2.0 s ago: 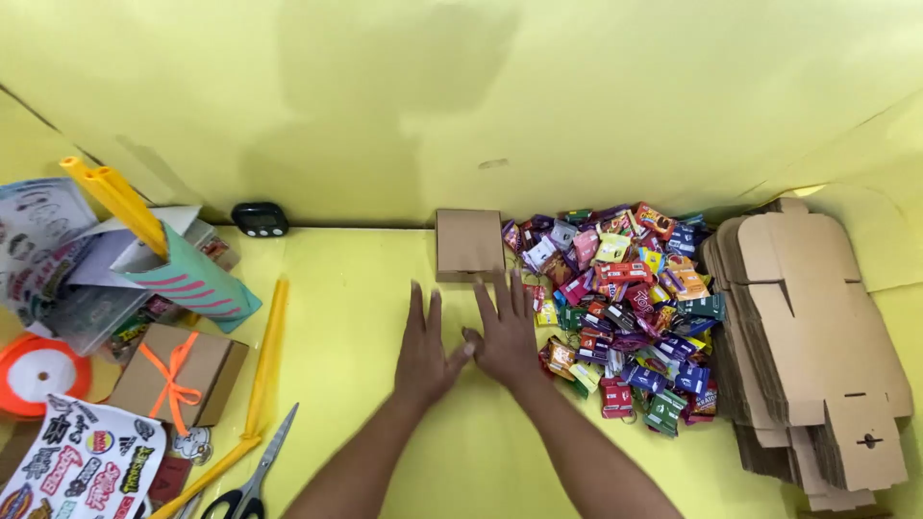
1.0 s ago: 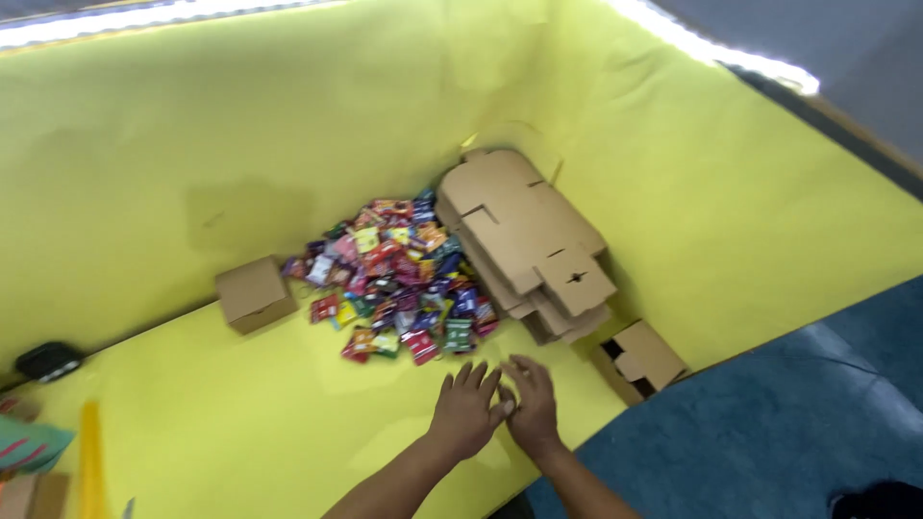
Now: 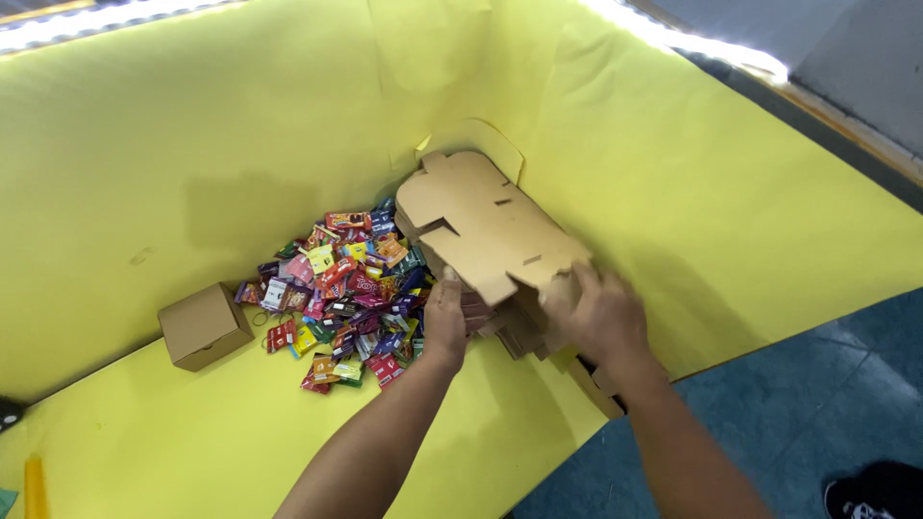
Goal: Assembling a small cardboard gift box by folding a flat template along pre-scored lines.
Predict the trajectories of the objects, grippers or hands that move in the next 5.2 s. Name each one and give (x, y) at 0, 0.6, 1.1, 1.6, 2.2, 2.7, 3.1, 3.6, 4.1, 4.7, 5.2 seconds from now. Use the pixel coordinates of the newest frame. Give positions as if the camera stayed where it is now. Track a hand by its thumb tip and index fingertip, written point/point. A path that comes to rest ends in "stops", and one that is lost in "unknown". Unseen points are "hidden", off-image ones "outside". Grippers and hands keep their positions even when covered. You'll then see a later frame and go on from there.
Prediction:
flat brown cardboard box template: (490, 234) (442, 354) (289, 493) (289, 489) (284, 482) (285, 483) (287, 480) (289, 480) (278, 500) (290, 508) outside
left hand: (454, 274)/(468, 278) (389, 394)/(389, 361) outside outside/(180, 517) outside/(250, 498) outside/(255, 497) outside/(252, 497) outside/(253, 497) outside/(239, 504) outside/(230, 508) outside
right hand: (550, 299)/(576, 266) (494, 381)/(501, 380) (345, 507)/(349, 486) (335, 508)/(334, 459) (261, 473)/(261, 427) (229, 429)/(235, 372) (226, 406)/(240, 360) (230, 386)/(252, 373) (252, 443)/(238, 421) outside outside

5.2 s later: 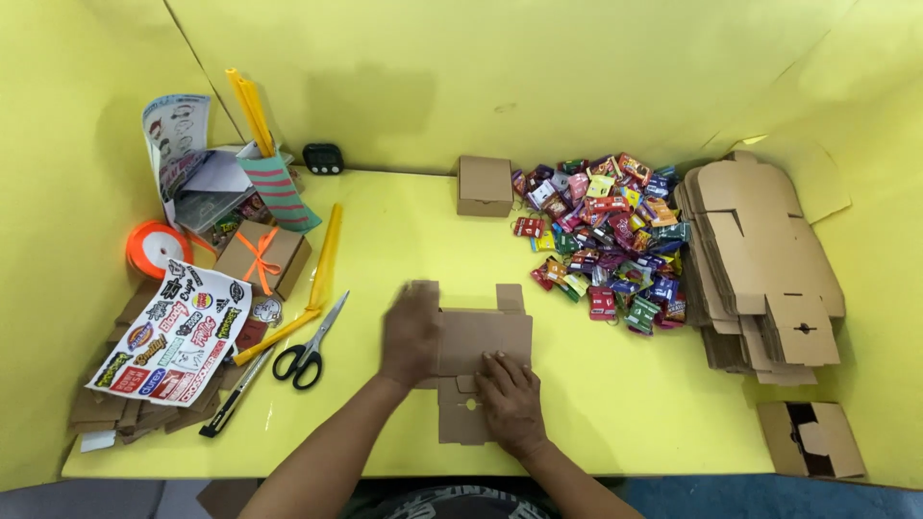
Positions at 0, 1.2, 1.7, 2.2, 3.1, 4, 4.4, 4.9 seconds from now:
flat brown cardboard box template: (472, 355) (472, 360) (472, 359) (471, 356) (476, 348) (472, 327) stops
left hand: (423, 321)/(431, 313) (466, 364)/(470, 337) (424, 340)/(430, 315) (424, 325)/(424, 311) (407, 317)/(420, 314) (468, 327)/(456, 303) (469, 308)/(465, 287) (468, 313)/(465, 289)
right hand: (484, 387)/(478, 377) (471, 407)/(474, 381) (490, 418)/(480, 378) (507, 377)/(498, 358) (546, 332)/(537, 296) (521, 305)/(510, 292) (484, 305)/(482, 285) (475, 316)/(472, 291)

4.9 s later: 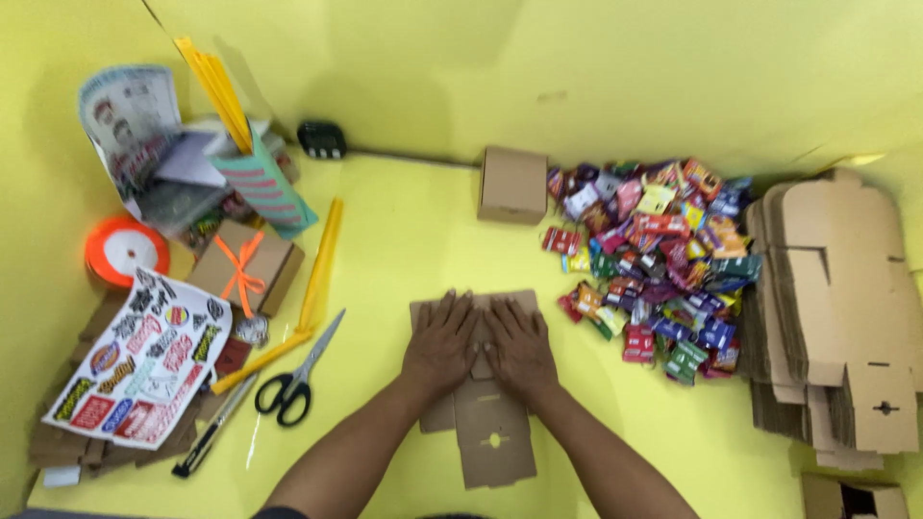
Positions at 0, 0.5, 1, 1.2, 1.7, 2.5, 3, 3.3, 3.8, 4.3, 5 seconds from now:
flat brown cardboard box template: (485, 363) (481, 375) (482, 363) (481, 357) (473, 350) (472, 342) (475, 351) (475, 373) (476, 383) (487, 366) (483, 378)
left hand: (478, 345)/(477, 312) (436, 360)/(404, 324) (446, 366)/(418, 324) (443, 367)/(429, 330) (430, 300)/(398, 263) (467, 303)/(461, 275) (472, 319)/(465, 281) (478, 340)/(468, 297) (487, 360)/(473, 317) (483, 361)/(475, 311) (485, 359)/(473, 309)
right hand: (486, 345)/(485, 314) (478, 401)/(489, 339) (500, 298)/(498, 286) (495, 272)/(496, 241) (481, 273)/(493, 232) (478, 296)/(479, 268) (483, 301)/(484, 276) (487, 322)/(490, 295) (489, 321)/(492, 303) (499, 270)/(488, 256) (491, 308)/(481, 287)

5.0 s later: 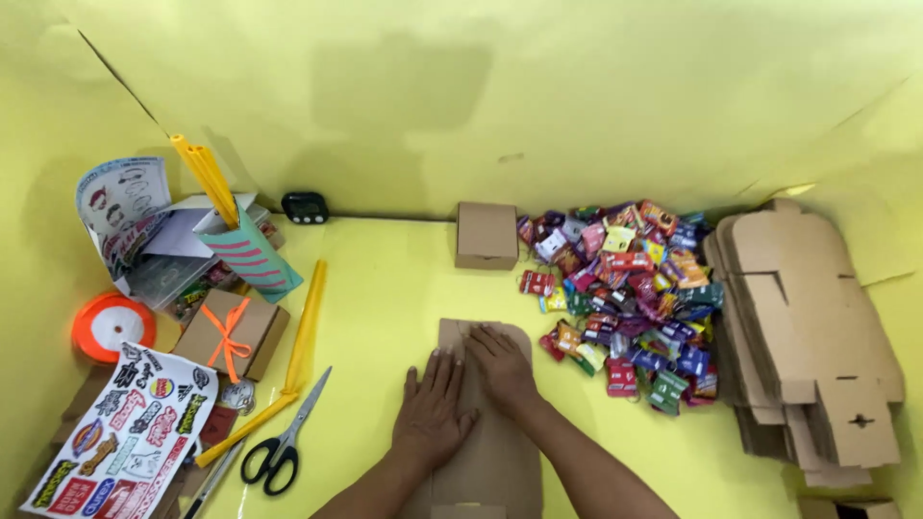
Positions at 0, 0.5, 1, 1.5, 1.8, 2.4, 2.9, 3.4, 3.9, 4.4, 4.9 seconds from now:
flat brown cardboard box template: (476, 430) (472, 430) (469, 430) (472, 435) (471, 439) (470, 434) (469, 446) (470, 445) (473, 435) (474, 421) (473, 396)
left hand: (476, 410)/(459, 360) (467, 410)/(459, 361) (469, 406)/(462, 368) (448, 406)/(444, 354) (413, 421)/(371, 380) (417, 415)/(404, 403) (428, 427)/(429, 407) (425, 436)/(407, 404) (444, 437)/(441, 416) (467, 431)/(464, 403) (472, 415)/(465, 384)
right hand: (479, 357)/(467, 337) (518, 375)/(538, 347) (478, 390)/(478, 361) (526, 392)/(535, 357) (543, 428)/(558, 406) (526, 425)/(538, 402) (526, 430)/(533, 408) (525, 433)/(543, 405) (510, 438)/(510, 415) (493, 439)/(492, 410) (480, 420)/(480, 390)

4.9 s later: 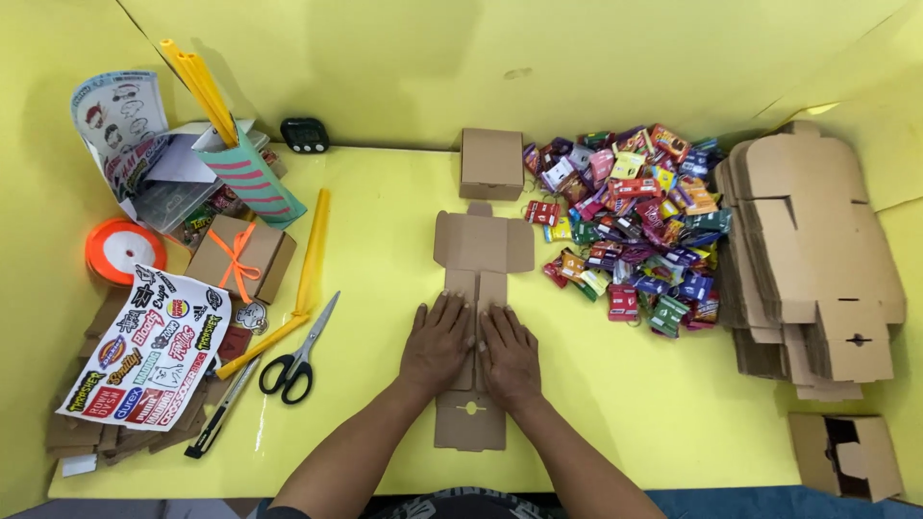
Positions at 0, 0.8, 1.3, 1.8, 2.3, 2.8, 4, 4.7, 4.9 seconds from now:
left hand: (473, 338)/(467, 310) (480, 343)/(476, 311) (462, 349)/(440, 306) (428, 375)/(426, 339) (453, 418)/(458, 380) (451, 401)/(448, 382) (458, 362)/(433, 331) (465, 441)/(453, 422) (467, 440)/(456, 420)
right hand: (481, 343)/(482, 316) (484, 350)/(484, 320) (514, 349)/(528, 312) (535, 380)/(545, 348) (492, 457)/(496, 408) (514, 380)/(508, 388) (504, 363)/(522, 339) (504, 445)/(506, 430) (502, 443)/(500, 426)

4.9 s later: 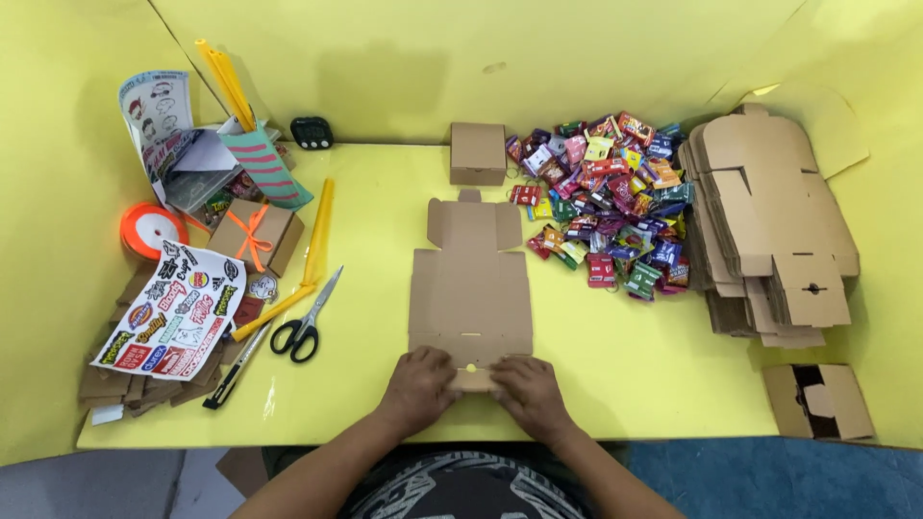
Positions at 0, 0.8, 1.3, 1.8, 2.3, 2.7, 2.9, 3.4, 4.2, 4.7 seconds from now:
left hand: (460, 393)/(450, 377) (453, 351)/(442, 329) (419, 344)/(416, 315) (424, 348)/(418, 337) (422, 331)/(424, 323) (424, 327)/(423, 319) (422, 323)/(407, 299) (425, 322)/(407, 281) (421, 277)/(414, 256) (424, 291)/(420, 290)
right hand: (492, 390)/(490, 376) (496, 359)/(525, 310) (528, 360)/(522, 336) (523, 347)/(522, 338) (530, 330)/(525, 328) (525, 318)/(525, 315) (526, 314)/(534, 305) (519, 310)/(522, 275) (509, 282)/(515, 252) (520, 280)/(524, 267)

